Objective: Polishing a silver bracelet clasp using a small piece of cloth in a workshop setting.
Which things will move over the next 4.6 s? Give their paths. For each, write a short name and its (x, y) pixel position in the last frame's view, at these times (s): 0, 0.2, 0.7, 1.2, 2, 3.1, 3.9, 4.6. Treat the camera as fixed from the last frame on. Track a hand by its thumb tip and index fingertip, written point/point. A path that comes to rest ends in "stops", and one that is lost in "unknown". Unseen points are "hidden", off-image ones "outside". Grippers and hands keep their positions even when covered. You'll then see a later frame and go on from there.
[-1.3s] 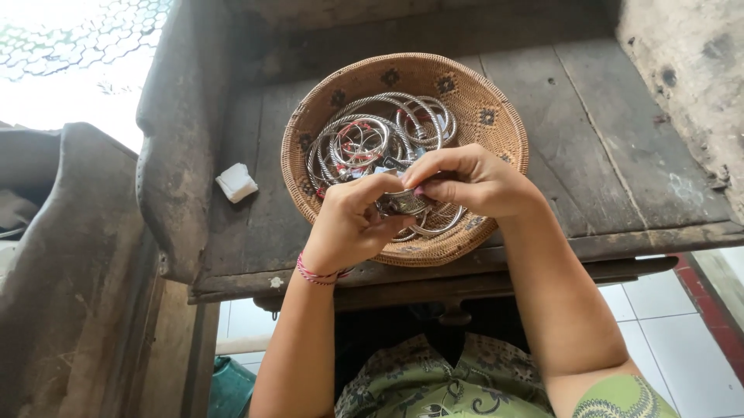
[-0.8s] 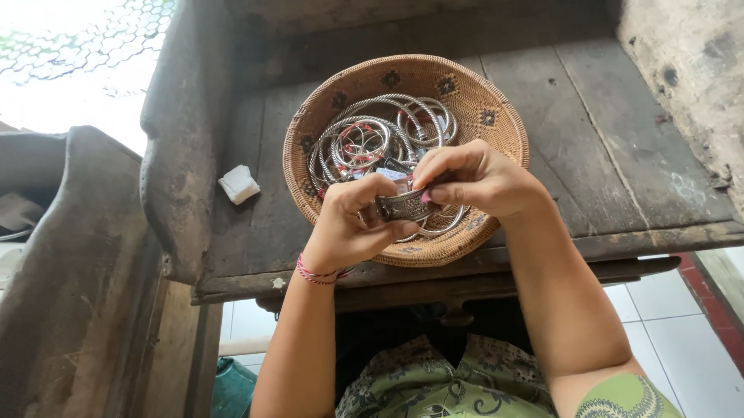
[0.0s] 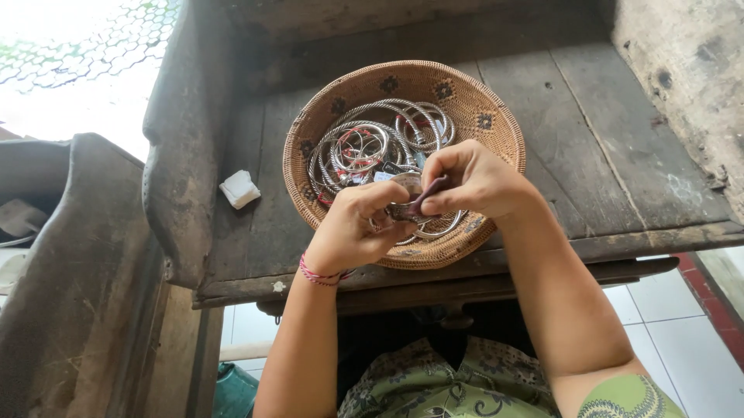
wide silver cuff bracelet: (405, 196) (405, 195) (403, 192) (398, 167) stops
small maroon polishing cloth: (425, 199) (430, 197) (425, 191) (430, 166) (420, 178) (434, 165) (434, 161) (424, 166)
left hand: (416, 224)/(416, 208) (412, 225)/(407, 208) (411, 217)/(418, 207) (402, 199)/(409, 187) (402, 201)/(419, 196) (408, 200)/(419, 187) (414, 187)/(425, 188) (414, 188)/(420, 182)
right hand: (424, 211)/(424, 194) (428, 207)/(421, 195) (420, 205)/(415, 189) (438, 172)/(420, 148) (414, 178)/(416, 179) (430, 161)/(421, 154) (431, 172)/(420, 147) (428, 164)/(415, 147)

